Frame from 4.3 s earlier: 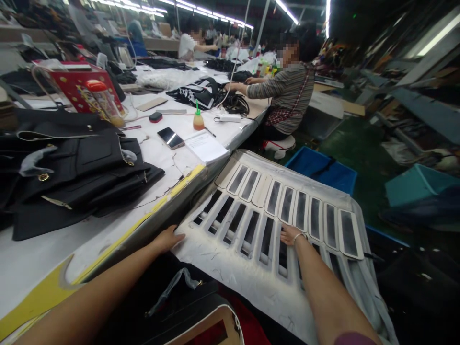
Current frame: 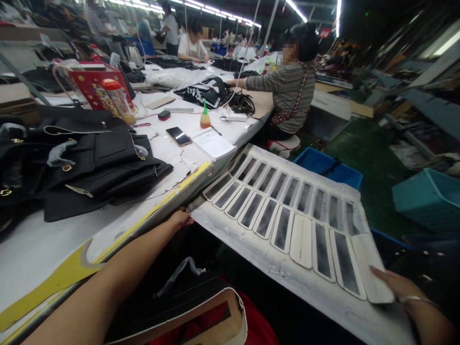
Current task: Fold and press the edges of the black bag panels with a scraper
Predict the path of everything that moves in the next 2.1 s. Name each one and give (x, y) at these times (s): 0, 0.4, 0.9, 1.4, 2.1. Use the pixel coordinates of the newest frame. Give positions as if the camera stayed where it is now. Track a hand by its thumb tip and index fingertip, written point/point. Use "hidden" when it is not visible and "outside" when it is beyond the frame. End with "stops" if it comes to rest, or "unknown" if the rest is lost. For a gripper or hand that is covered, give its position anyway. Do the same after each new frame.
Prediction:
white slatted tray: (284, 218) (296, 223) (305, 229) hidden hidden
cream-backed oblong bag panel: (382, 279) (398, 282) (432, 239) (281, 333) (174, 340)
left hand: (195, 211)/(189, 209) (192, 212)/(191, 211) (208, 223)/(201, 215) outside/(161, 308) outside

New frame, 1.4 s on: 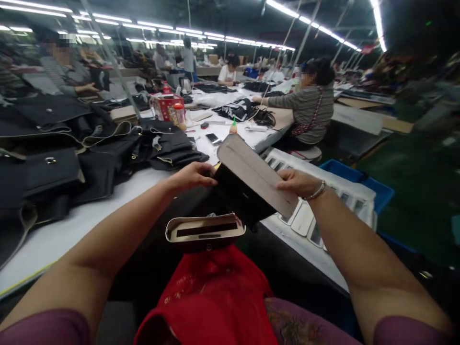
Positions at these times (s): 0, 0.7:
black bag body: (206, 232) (213, 237)
cream-backed oblong bag panel: (255, 177) (217, 207)
left hand: (216, 186)/(219, 178) (184, 232)/(184, 232)
right hand: (275, 188)/(265, 185) (228, 208)/(230, 208)

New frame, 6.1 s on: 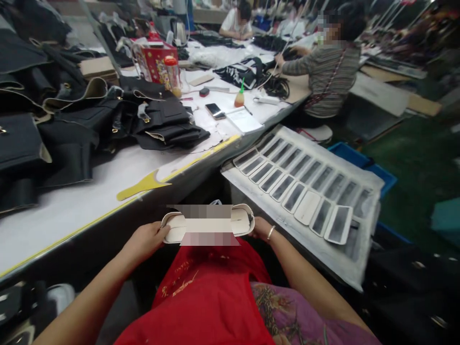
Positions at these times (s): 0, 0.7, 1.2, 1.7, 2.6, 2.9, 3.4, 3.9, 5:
black bag body: (208, 230) (207, 233) (207, 232) (210, 230) (210, 230) (210, 231) (205, 232) (205, 215) (204, 234)
left hand: (169, 226)/(163, 237) (164, 222)/(161, 233) (167, 218)/(165, 231) (162, 223)/(161, 233) (164, 224)/(160, 235) (162, 219)/(159, 235) (173, 225)/(158, 235) (231, 249)/(240, 226) (179, 220)/(178, 214)
right hand: (246, 212)/(245, 223) (249, 221)/(250, 230) (247, 216)/(252, 227) (246, 216)/(249, 227) (246, 217)/(249, 226) (246, 216)/(248, 225) (246, 217)/(253, 227) (244, 217)/(250, 225) (240, 220)/(251, 225)

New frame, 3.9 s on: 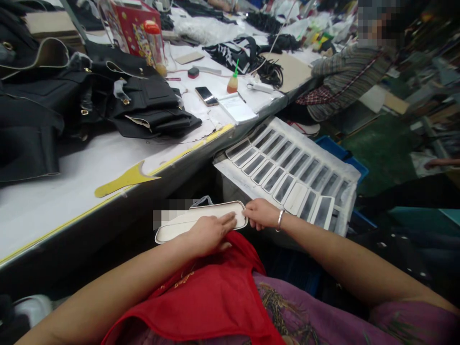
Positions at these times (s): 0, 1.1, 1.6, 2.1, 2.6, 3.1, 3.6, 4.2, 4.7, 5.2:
black bag body: (201, 213) (202, 233) (201, 216) (201, 207) (205, 227) (212, 212) (219, 207) (200, 209) (197, 210) (201, 209)
cream-backed oblong bag panel: (200, 221) (202, 225) (202, 227) (203, 225) (205, 224) (210, 225) (210, 224) (202, 223) (198, 223) (203, 223)
left hand: (230, 246)/(238, 222) (175, 222)/(172, 214) (166, 224)/(156, 231) unknown
right hand: (242, 213)/(248, 221) (238, 216)/(250, 221) (238, 214)/(248, 219) (237, 211)/(247, 216) (234, 207)/(231, 201) (235, 210)/(231, 210) (227, 207)/(229, 205) (207, 210)/(212, 205) (187, 214)/(192, 207) (189, 205)/(192, 202)

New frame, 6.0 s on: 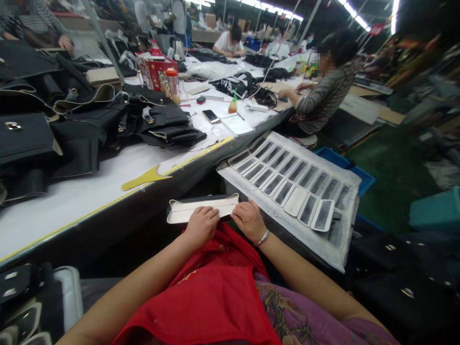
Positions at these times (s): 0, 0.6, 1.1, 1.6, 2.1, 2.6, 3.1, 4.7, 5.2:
black bag body: (201, 199) (201, 203) (197, 203) (200, 198) (199, 197) (199, 195) (200, 195) (203, 224) (212, 220)
cream-backed oblong bag panel: (203, 208) (202, 211) (199, 212) (200, 207) (200, 203) (199, 202) (200, 201) (202, 208) (213, 210)
yellow scraper: (145, 178) (145, 178) (145, 178) (145, 178) (145, 178) (145, 178) (145, 178) (210, 196) (243, 204)
left hand: (216, 222)/(218, 220) (217, 215)/(213, 218) (216, 212)/(215, 216) (213, 210)/(213, 213) (194, 209)/(192, 214) (191, 208)/(191, 211) (177, 209)/(174, 212) (201, 212)/(201, 212) (240, 184)/(239, 191)
right hand: (230, 216)/(231, 218) (230, 216)/(238, 222) (231, 213)/(226, 222) (218, 208)/(215, 219) (210, 209)/(206, 217) (200, 208)/(196, 216) (192, 211)/(186, 218) (223, 193)/(211, 198) (247, 188)/(245, 198)

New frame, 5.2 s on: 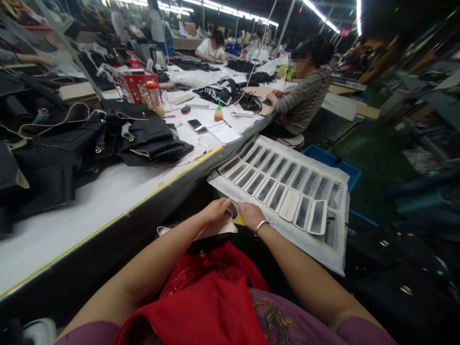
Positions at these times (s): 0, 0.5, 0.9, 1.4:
yellow scraper: (238, 216) (249, 216) (247, 216) (240, 210)
left hand: (231, 199)/(231, 206) (227, 196)/(228, 207) (228, 202)/(224, 212) (218, 212)/(216, 221)
right hand: (239, 201)/(239, 212) (227, 201)/(233, 208) (225, 203)/(230, 209) (215, 209)/(222, 212)

